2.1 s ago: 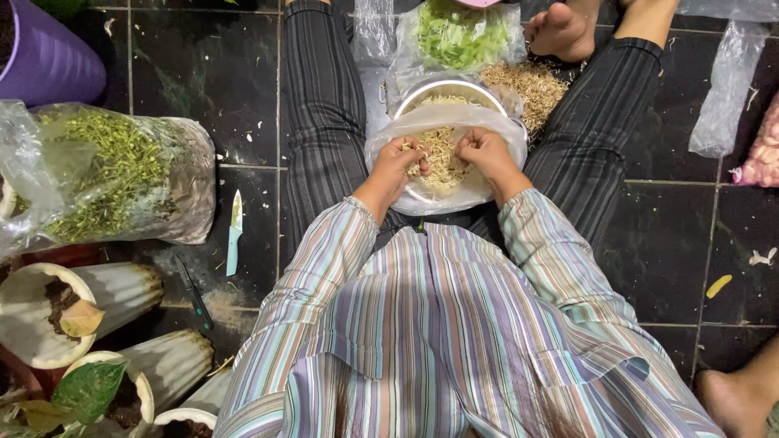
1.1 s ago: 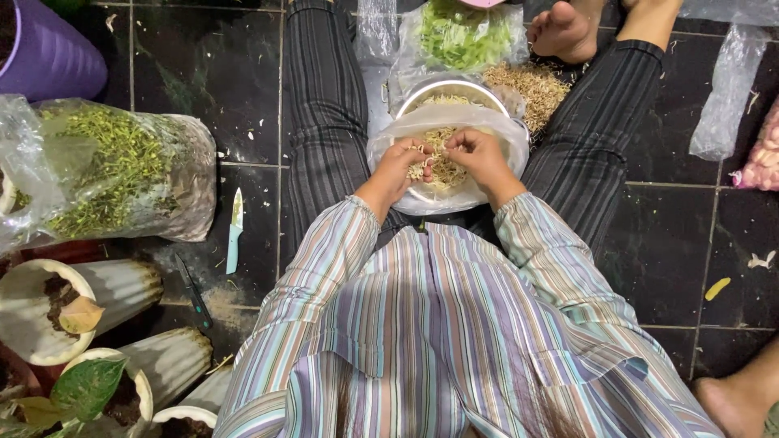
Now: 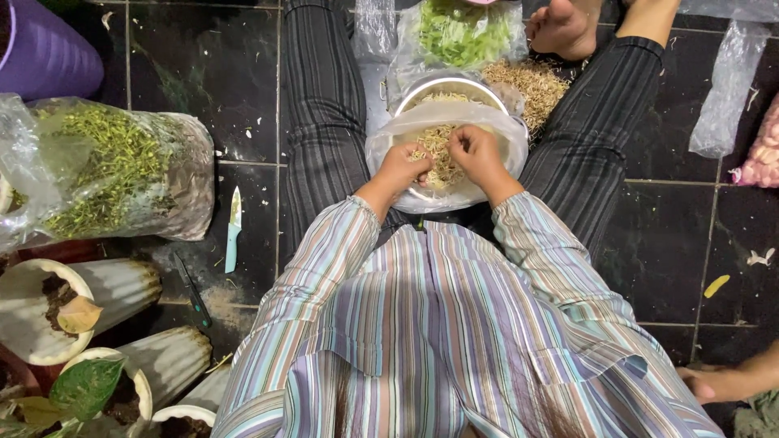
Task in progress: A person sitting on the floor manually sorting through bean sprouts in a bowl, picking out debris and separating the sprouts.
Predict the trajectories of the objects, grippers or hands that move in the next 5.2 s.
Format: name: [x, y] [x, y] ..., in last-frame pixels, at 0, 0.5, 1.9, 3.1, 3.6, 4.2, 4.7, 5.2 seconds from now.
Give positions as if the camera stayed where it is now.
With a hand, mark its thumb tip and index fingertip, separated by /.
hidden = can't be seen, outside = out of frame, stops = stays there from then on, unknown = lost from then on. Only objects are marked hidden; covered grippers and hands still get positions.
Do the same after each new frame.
handful of pale bean sprouts: [419, 155] [412, 163] [415, 152] [400, 171] [392, 71] [409, 36] [433, 91] hidden
left hand: [431, 163]/[432, 158] [420, 147]/[424, 144] [433, 158]/[431, 152] [402, 147]/[404, 152] [382, 34]/[398, 44] outside/[418, 10] [447, 78]/[445, 77] [468, 76]/[446, 74]
right hand: [450, 146]/[448, 145] [439, 161]/[442, 157] [433, 146]/[437, 146] [529, 42]/[540, 51] [524, 83]/[523, 81] [546, 71]/[544, 69] [546, 77]/[543, 74] [537, 86]/[533, 90]

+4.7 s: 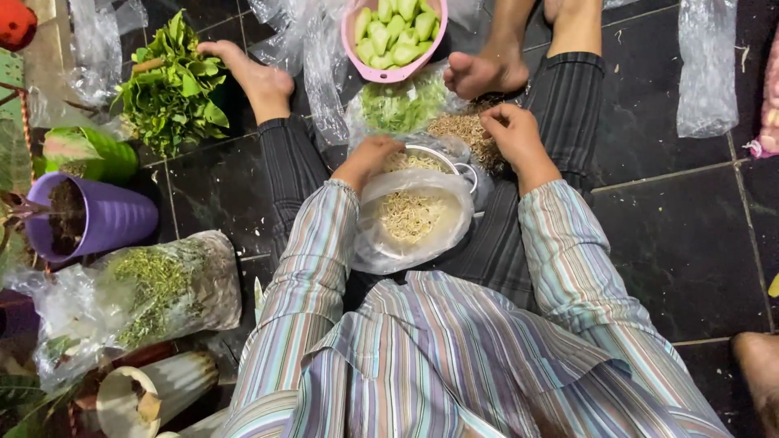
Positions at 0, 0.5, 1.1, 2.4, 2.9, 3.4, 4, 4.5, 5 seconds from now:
clear plastic bag of bean sprouts: [411, 219] [411, 219] [392, 203] [395, 201] [395, 209] [398, 205] [393, 215] [387, 206] [390, 204]
left hand: [403, 146]/[405, 145] [402, 145]/[396, 144] [347, 199]/[345, 195] [368, 196]/[333, 169] [357, 190]/[350, 185] [363, 194]/[356, 187] [364, 198]/[356, 188] [356, 193]/[354, 191] [372, 199]/[366, 197]
right hand: [481, 121]/[480, 119] [480, 130]/[479, 134] [421, 170]/[423, 160] [425, 186]/[447, 158] [438, 179]/[433, 159] [428, 176]/[427, 150] [420, 203]/[413, 185] [434, 167]/[444, 138] [404, 194]/[399, 179]

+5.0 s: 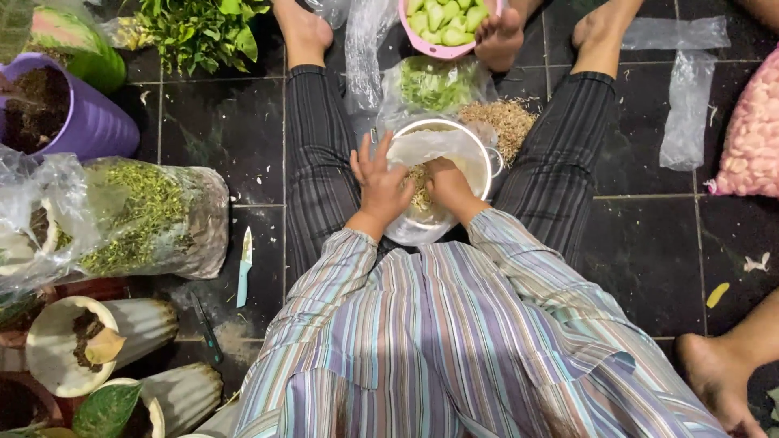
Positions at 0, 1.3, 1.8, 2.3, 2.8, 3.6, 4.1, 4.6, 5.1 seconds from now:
clear plastic bag of bean sprouts: [425, 185] [423, 182] [428, 188] [441, 194] [444, 189] [445, 184] [443, 191] [436, 199] [439, 197]
left hand: [409, 177]/[405, 174] [392, 185]/[389, 180] [390, 182]/[390, 181] [394, 180]/[395, 181] [399, 179]/[400, 177] [404, 175]/[404, 168] [417, 197]/[418, 189] [426, 232]/[422, 179] [431, 212]/[430, 188]
right hand: [428, 179]/[425, 165] [430, 190]/[426, 171] [425, 196]/[423, 179] [457, 170]/[463, 146] [451, 177]/[448, 172] [458, 172]/[457, 167] [455, 188]/[449, 166] [455, 205]/[449, 181] [455, 196]/[453, 189]

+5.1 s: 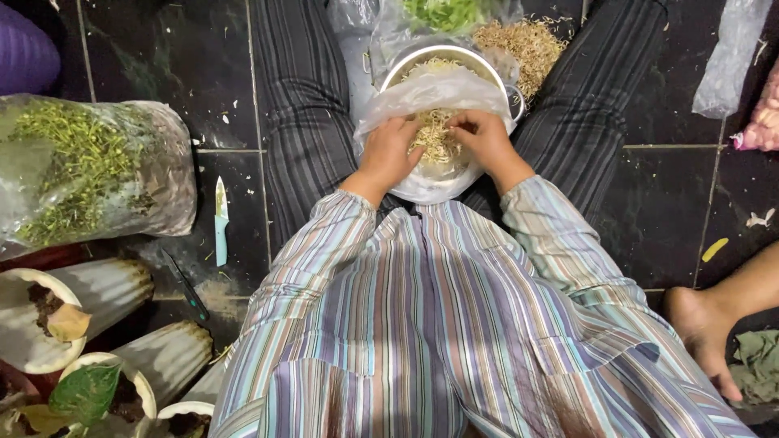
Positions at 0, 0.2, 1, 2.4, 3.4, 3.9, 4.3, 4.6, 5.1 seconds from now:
small bunch of pale bean sprouts: hidden hidden [424, 149] [425, 137] [416, 137] [415, 141] [420, 142] [421, 140] [412, 131]
left hand: [423, 152]/[423, 125] [427, 155]/[428, 135] [431, 154]/[429, 149] [433, 143]/[432, 136] [429, 136]/[424, 134] [421, 139]/[418, 134] [425, 144]/[423, 139] [427, 141]/[422, 138] [416, 113]/[421, 112]
right hand: [449, 134]/[447, 126] [441, 137]/[443, 124] [433, 144]/[437, 146] [434, 130]/[434, 124] [430, 128]/[426, 124] [427, 132]/[430, 127] [431, 135]/[432, 136] [438, 127]/[441, 128] [453, 114]/[452, 118]

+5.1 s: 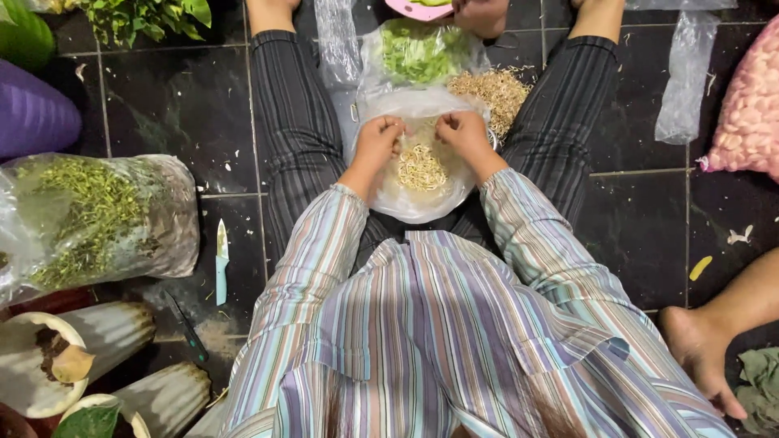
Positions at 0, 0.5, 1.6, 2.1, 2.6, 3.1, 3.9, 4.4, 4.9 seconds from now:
small bunch of pale bean sprouts: [397, 145] [392, 162] [403, 150] [398, 157] [387, 153] [390, 157] [400, 158] stops
left hand: [400, 128]/[405, 126] [395, 149]/[398, 139] [408, 151]/[408, 152] [403, 143]/[400, 146] [385, 139]/[391, 139] [394, 139]/[394, 140] [410, 150]/[409, 146] [396, 144]/[399, 134] [414, 155]/[414, 149]
right hand: [436, 126]/[436, 130] [423, 143]/[424, 135] [412, 146]/[411, 135] [420, 144]/[419, 144] [417, 151]/[418, 142] [428, 152]/[426, 149] [429, 143]/[431, 136] [428, 165]/[428, 153] [426, 154]/[426, 145]

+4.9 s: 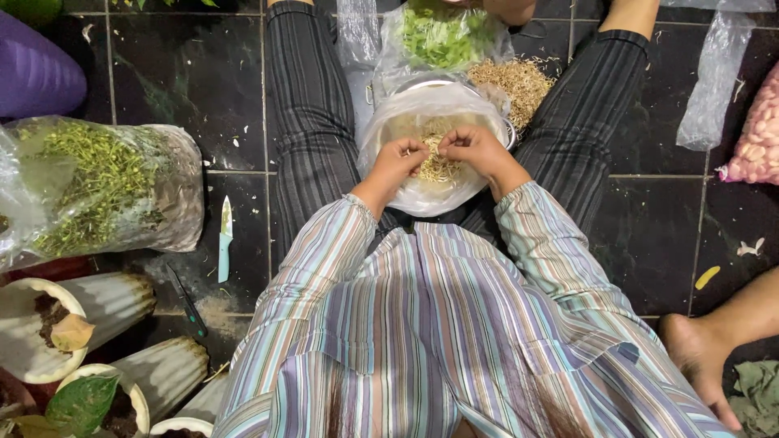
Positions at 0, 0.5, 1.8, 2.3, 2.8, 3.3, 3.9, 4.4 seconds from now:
left hand: [427, 154]/[426, 149] [425, 155]/[426, 151] [423, 151]/[424, 142] [431, 159]/[429, 153] [415, 143]/[418, 139] [414, 137]/[415, 140] [426, 149]/[425, 148] [425, 144]/[431, 146]
right hand: [439, 154]/[439, 144] [442, 150]/[444, 151] [442, 140]/[444, 143] [427, 146]/[431, 144] [454, 142]/[446, 134] [447, 173]/[445, 164] [454, 154]/[460, 151] [448, 159]/[447, 159]

